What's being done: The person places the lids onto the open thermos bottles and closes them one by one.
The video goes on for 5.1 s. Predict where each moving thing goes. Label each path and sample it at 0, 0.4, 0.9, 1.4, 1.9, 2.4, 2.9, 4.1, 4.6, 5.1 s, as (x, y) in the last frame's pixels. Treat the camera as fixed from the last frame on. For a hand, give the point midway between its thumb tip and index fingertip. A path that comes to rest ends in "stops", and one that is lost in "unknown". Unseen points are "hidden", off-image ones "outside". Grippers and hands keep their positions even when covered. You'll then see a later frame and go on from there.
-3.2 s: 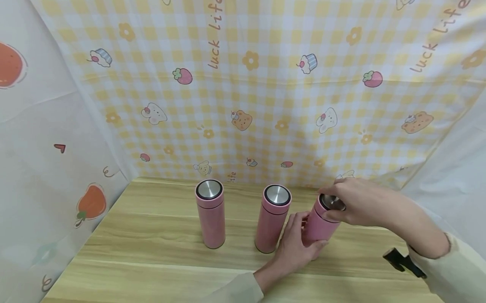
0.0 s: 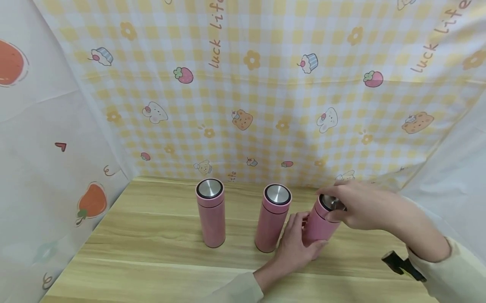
right hand: (320, 207) (320, 209) (321, 209) (325, 212) (325, 214) (326, 215) (324, 214) (323, 209) stops

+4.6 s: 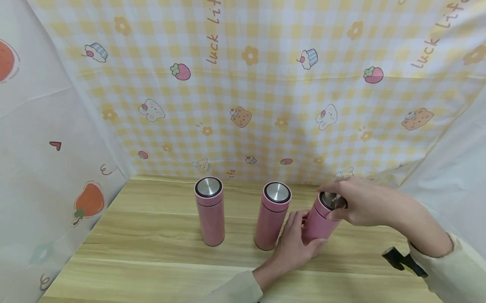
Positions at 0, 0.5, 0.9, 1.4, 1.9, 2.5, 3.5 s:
right hand: (321, 206) (321, 209) (321, 208) (322, 210) (327, 216) (326, 213) (325, 210)

